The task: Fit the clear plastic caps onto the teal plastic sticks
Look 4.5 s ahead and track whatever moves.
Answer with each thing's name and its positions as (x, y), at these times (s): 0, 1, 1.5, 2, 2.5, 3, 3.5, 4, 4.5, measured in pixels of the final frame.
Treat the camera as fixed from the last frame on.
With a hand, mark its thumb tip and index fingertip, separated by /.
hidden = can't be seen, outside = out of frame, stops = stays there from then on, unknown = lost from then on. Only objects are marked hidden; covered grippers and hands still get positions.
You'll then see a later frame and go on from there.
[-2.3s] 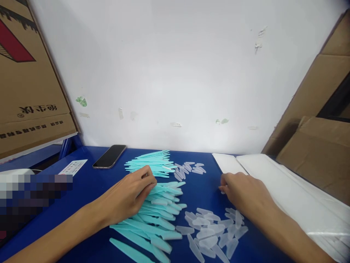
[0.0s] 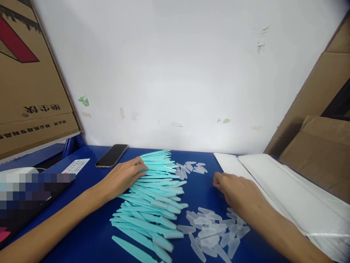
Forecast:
teal plastic stick: (155, 176) (156, 176) (156, 175) (157, 175) (165, 178) (166, 181) (166, 181) (166, 181) (166, 184)
clear plastic cap: hidden (206, 178) (201, 180) (195, 179) (191, 181) (191, 182) (193, 181) stops
left hand: (146, 170)/(148, 171) (148, 173)/(144, 175) (148, 171)/(148, 170) (151, 171)/(154, 170) (156, 182)/(167, 172) (156, 185)/(166, 178) (157, 186)/(166, 179) (157, 186)/(167, 178) (159, 189)/(168, 182)
right hand: (223, 185)/(219, 188) (211, 179)/(208, 179) (205, 180)/(202, 183) (201, 182)/(196, 178) (199, 184)/(190, 179) (194, 186)/(189, 183) (194, 183)/(191, 180) (195, 181)/(193, 180) (196, 179)/(194, 179)

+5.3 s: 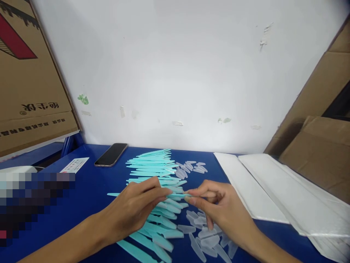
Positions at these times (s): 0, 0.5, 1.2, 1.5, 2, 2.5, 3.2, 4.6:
teal plastic stick: (164, 195) (159, 183) (158, 185) (158, 185) (158, 186) (160, 189) (160, 189) hidden
clear plastic cap: (185, 195) (181, 183) (181, 183) (181, 183) (181, 183) (182, 186) stops
teal plastic stick: hidden hidden hidden hidden hidden hidden (154, 176) (165, 178)
clear plastic cap: hidden hidden hidden hidden hidden hidden (209, 193) (191, 179)
left hand: (161, 195)/(173, 191) (156, 178)/(159, 178) (154, 180)/(157, 182) (156, 184)/(160, 181) (155, 184)/(159, 183) (152, 176)/(157, 175) (149, 173)/(148, 175) (151, 179)/(163, 177)
right hand: (187, 197)/(190, 203) (195, 183)/(191, 178) (194, 190)/(188, 189) (192, 192)/(187, 191) (190, 194)/(185, 194) (194, 187)/(189, 186) (207, 190)/(206, 190) (198, 180)/(193, 181)

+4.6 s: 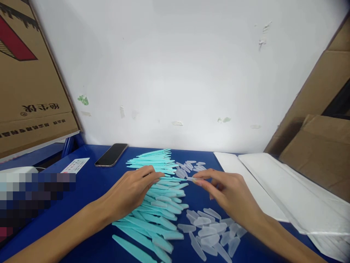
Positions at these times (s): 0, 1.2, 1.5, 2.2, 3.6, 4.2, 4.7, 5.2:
teal plastic stick: (165, 178) (165, 183) (163, 190) (159, 187) stops
clear plastic cap: (191, 179) (188, 183) (185, 189) (182, 185) stops
teal plastic stick: hidden hidden hidden hidden (153, 173) (153, 172) (153, 170) (157, 168)
clear plastic cap: (212, 213) (212, 213) (212, 213) (212, 213) (204, 213) (198, 207) (195, 208) (195, 204)
left hand: (151, 179)/(163, 177) (158, 184)/(168, 179) (154, 188)/(171, 186) (152, 178)/(158, 177) (147, 172)/(146, 173) (144, 169)/(143, 175) (139, 165)/(153, 161) (148, 169)/(157, 164)
right hand: (198, 180)/(193, 181) (197, 183)/(192, 184) (192, 192)/(186, 191) (201, 185)/(195, 185) (211, 214)/(207, 213) (202, 206)/(198, 205) (204, 205)/(199, 210) (210, 202)/(201, 207)

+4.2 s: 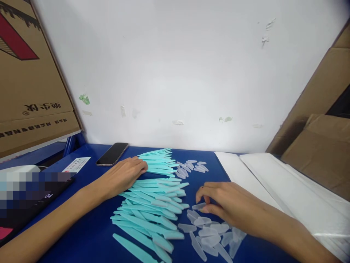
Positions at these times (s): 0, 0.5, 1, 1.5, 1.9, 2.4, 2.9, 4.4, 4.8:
teal plastic stick: (154, 171) (154, 170) (158, 167) (160, 170) (165, 176) (163, 182) (163, 187) (156, 192) (156, 192)
clear plastic cap: (199, 206) (196, 207) (196, 204) (196, 192) (194, 182) (188, 186) (186, 190) (176, 193) (176, 193)
left hand: (145, 168)/(143, 174) (140, 164)/(154, 161) (149, 168)/(157, 163) (151, 171)/(158, 168) (152, 176)/(159, 173) (155, 182)/(163, 179) (162, 188)/(167, 187) (149, 171)/(150, 172) (149, 171)/(147, 173)
right hand: (202, 206)/(199, 205) (204, 205)/(199, 209) (210, 202)/(201, 207) (202, 194)/(203, 198) (198, 186)/(194, 183) (196, 190)/(189, 186) (196, 196)/(186, 189) (201, 181)/(197, 182) (211, 208)/(212, 209)

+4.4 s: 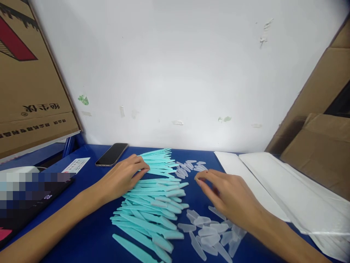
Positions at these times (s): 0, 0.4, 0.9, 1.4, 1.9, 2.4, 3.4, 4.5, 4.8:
teal plastic stick: (155, 172) (154, 174) (153, 175) (153, 175) (153, 170) (161, 169) (162, 181) (156, 182) (154, 181)
clear plastic cap: (216, 212) (220, 215) (220, 212) (209, 205) (197, 182) (193, 176) (181, 184) (175, 182) (172, 182)
left hand: (149, 171)/(150, 172) (148, 171)/(147, 173) (146, 172)/(144, 175) (146, 172)/(145, 175) (144, 168)/(143, 171) (150, 168)/(152, 170) (154, 181)/(166, 179) (151, 190)/(151, 190) (144, 167)/(147, 168)
right hand: (201, 181)/(196, 183) (211, 208)/(211, 209) (210, 202)/(214, 204) (209, 200)/(208, 205) (201, 183)/(199, 188) (200, 181)/(192, 175) (193, 191)/(183, 182) (199, 187)/(189, 182) (202, 179)/(194, 176)

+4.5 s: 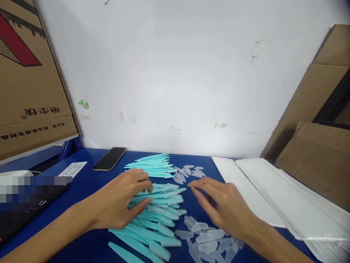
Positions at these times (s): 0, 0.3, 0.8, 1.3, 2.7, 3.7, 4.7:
teal plastic stick: (153, 175) (152, 175) (152, 177) (152, 177) (161, 179) (161, 196) (155, 195)
clear plastic cap: hidden hidden (230, 219) (232, 219) (191, 184) (180, 197) (179, 191)
left hand: (150, 196)/(150, 196) (142, 172)/(145, 173) (144, 175)/(144, 177) (143, 174)/(140, 177) (149, 178)/(150, 179) (157, 196)/(163, 198) (151, 190)/(151, 195)
right hand: (197, 192)/(187, 187) (200, 184)/(192, 181) (220, 211)/(213, 206) (233, 217)/(233, 215) (195, 189)/(187, 184) (190, 202)/(180, 196) (201, 188)/(194, 186)

